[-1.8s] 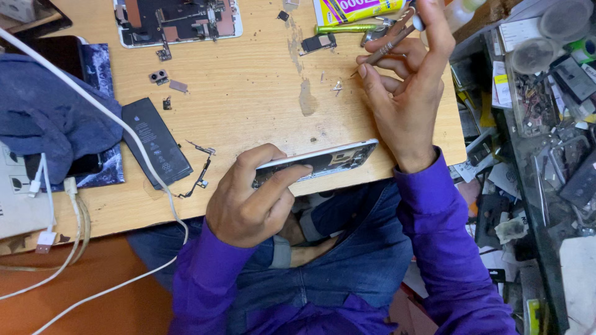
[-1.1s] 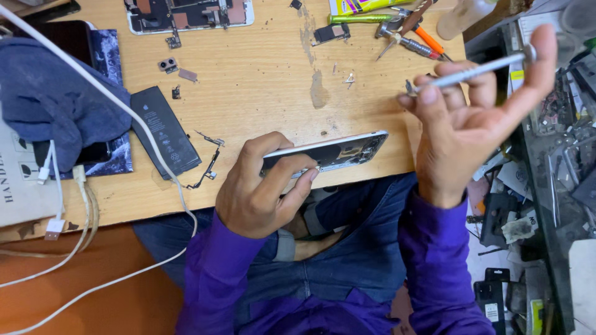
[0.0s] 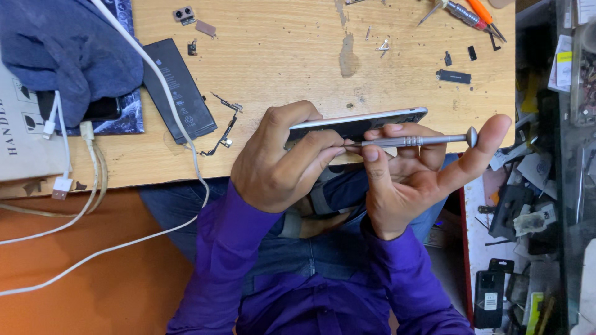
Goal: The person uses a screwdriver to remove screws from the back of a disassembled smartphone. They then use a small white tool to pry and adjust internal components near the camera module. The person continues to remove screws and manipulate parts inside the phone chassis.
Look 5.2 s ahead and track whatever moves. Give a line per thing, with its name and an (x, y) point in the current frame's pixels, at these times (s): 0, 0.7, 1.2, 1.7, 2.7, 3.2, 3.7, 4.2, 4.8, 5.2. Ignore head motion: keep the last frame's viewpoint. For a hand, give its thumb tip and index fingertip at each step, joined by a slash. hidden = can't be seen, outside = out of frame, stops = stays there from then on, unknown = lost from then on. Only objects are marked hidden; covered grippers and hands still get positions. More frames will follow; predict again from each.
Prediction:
white smartphone chassis: (354, 128) (355, 126) (359, 130) (359, 131) (351, 136) (346, 140) (348, 139) (348, 137) (346, 139) (355, 139)
silver precision screwdriver: (414, 141) (409, 132) (401, 145) (394, 143) (363, 141) (363, 147) (367, 148) (364, 144) (376, 140) (427, 100)
left hand: (340, 152)/(334, 137) (339, 150)/(336, 134) (328, 160)/(333, 148) (328, 157)/(332, 148) (324, 160)/(327, 153) (325, 167)/(326, 156) (323, 170)/(327, 157) stops
right hand: (371, 142)/(495, 139) (369, 135)/(486, 119) (371, 148)/(470, 147) (364, 146)/(455, 145) (353, 135)/(380, 128) (350, 139)/(371, 131) (365, 140)/(372, 134) (342, 142)/(372, 126) (352, 134)/(364, 112) (362, 142)/(366, 116)

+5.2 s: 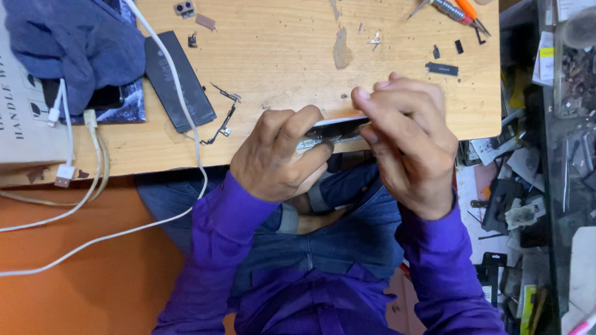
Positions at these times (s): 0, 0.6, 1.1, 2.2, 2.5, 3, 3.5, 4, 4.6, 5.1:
white smartphone chassis: (350, 129) (345, 122) (340, 119) (336, 112) (339, 111) (341, 113) (341, 112) (341, 112) (341, 112) (328, 115)
silver precision screwdriver: (416, 87) (478, 37) outside (404, 124) (396, 122) (392, 124) (394, 124) (362, 125) (341, 128) (329, 119)
left hand: (318, 164)/(323, 148) (312, 148)/(325, 131) (304, 143)/(323, 127) (332, 149)/(318, 130) (329, 144)/(319, 132) (329, 144)/(319, 132) (303, 143)/(321, 114) (295, 143)/(309, 103) (295, 144)/(304, 100) (291, 137)/(309, 105)
right hand: (357, 127)/(361, 100) (496, 21)/outside (414, 18)/outside (374, 131)/(483, 114) (367, 132)/(472, 111) (363, 130)/(470, 112) (364, 131)/(465, 123) (337, 133)/(410, 118) (336, 130)/(373, 117) (311, 118)/(336, 99)

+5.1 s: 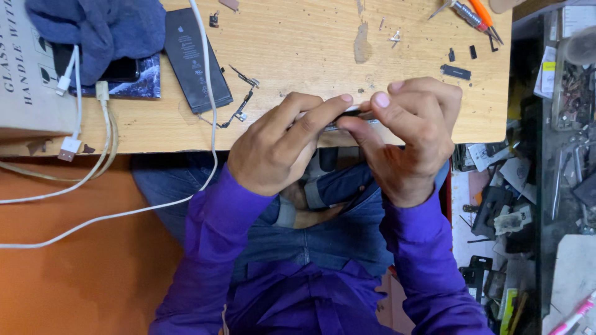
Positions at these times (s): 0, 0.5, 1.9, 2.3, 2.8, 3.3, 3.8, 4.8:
white smartphone chassis: (359, 112) (352, 118) (378, 120) stops
silver precision screwdriver: (365, 114) hidden (529, 75) hidden hidden hidden hidden hidden
left hand: (316, 131)/(343, 99) (320, 132)/(325, 102) (318, 136)/(332, 107) (320, 130)/(333, 101) stops
right hand: (343, 113)/(380, 94) (353, 110)/(381, 96) (565, 40)/outside (399, 24)/(403, 9) (391, 13)/(393, 7) (396, 10)/outside (401, 10)/(417, 5) (392, 17)/outside

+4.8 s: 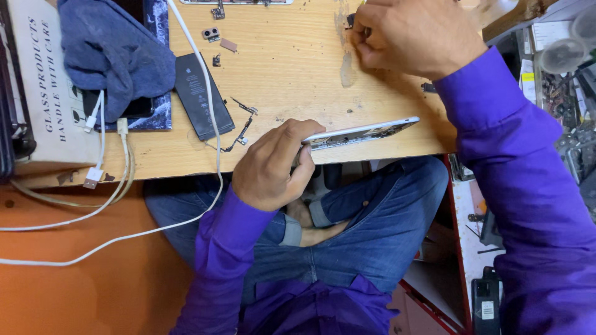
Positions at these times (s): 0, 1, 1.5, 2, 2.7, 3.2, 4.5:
white smartphone chassis: (359, 134) (358, 130) (346, 124) (345, 122) (344, 121) (342, 122) (346, 119)
silver precision screwdriver: hidden (461, 25) hidden hidden (388, 178) (328, 163) (395, 162)
left hand: (306, 150)/(316, 124) (302, 147)/(315, 117) (294, 139)/(309, 94) (291, 137)/(301, 93) (288, 140)/(301, 97) (288, 141)/(298, 99) (293, 138)/(307, 108)
right hand: (364, 47)/(372, 33) (415, 36)/(424, 34) (322, 157)/(326, 145) (319, 159)/(308, 144) (378, 176)/(373, 167) (316, 157)/(314, 145) (361, 154)/(360, 141)

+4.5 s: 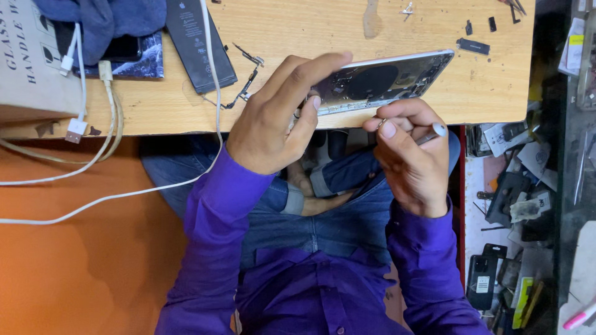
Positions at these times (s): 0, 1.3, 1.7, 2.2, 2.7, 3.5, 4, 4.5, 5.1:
white smartphone chassis: (380, 82) (376, 80) (378, 93) (381, 93) (381, 94) (404, 105) (403, 105) (405, 104) (390, 85)
silver precision screwdriver: (426, 137) (399, 137) (368, 157) (360, 162) (416, 161) (551, 137) outside outside (447, 92)
left hand: (313, 102)/(336, 65) (335, 109)/(336, 97) (325, 98)/(336, 69) (327, 100)/(335, 73) (327, 100)/(336, 74) (330, 106)/(353, 80) (328, 110)/(355, 81) (330, 107)/(354, 78) (336, 111)/(344, 94)
right hand: (388, 125)/(388, 111) (353, 115)/(360, 105) (346, 127)/(338, 117) (352, 138)/(330, 115) (378, 139)/(386, 132) (527, 141)/(577, 128) outside outside (419, 97)/(532, 76)

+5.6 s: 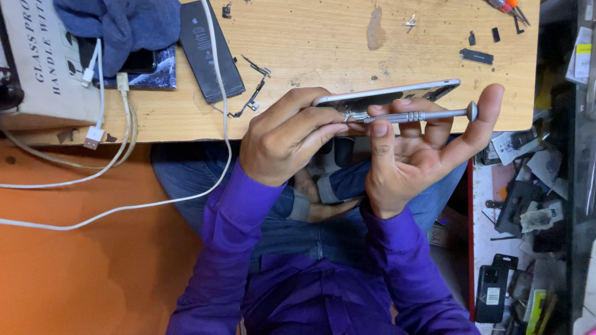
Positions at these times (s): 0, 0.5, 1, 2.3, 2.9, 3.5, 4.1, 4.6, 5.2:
silver precision screwdriver: (414, 116) (412, 117) (409, 111) (378, 117) (382, 114) (380, 117) (381, 129) (378, 134) (370, 128)
left hand: (345, 128)/(340, 113) (343, 128)/(338, 114) (318, 131)/(332, 116) (318, 140)/(327, 127) (315, 140)/(326, 120) (312, 137)/(327, 120) (315, 137)/(320, 132) (316, 138)/(320, 132) (310, 138)/(320, 130)
right hand: (377, 117)/(491, 109) (375, 118)/(486, 111) (381, 112)/(491, 106) (348, 123)/(423, 107) (352, 121)/(428, 106) (350, 122)/(425, 107) (352, 127)/(427, 129) (351, 131)/(426, 138) (360, 132)/(415, 125)

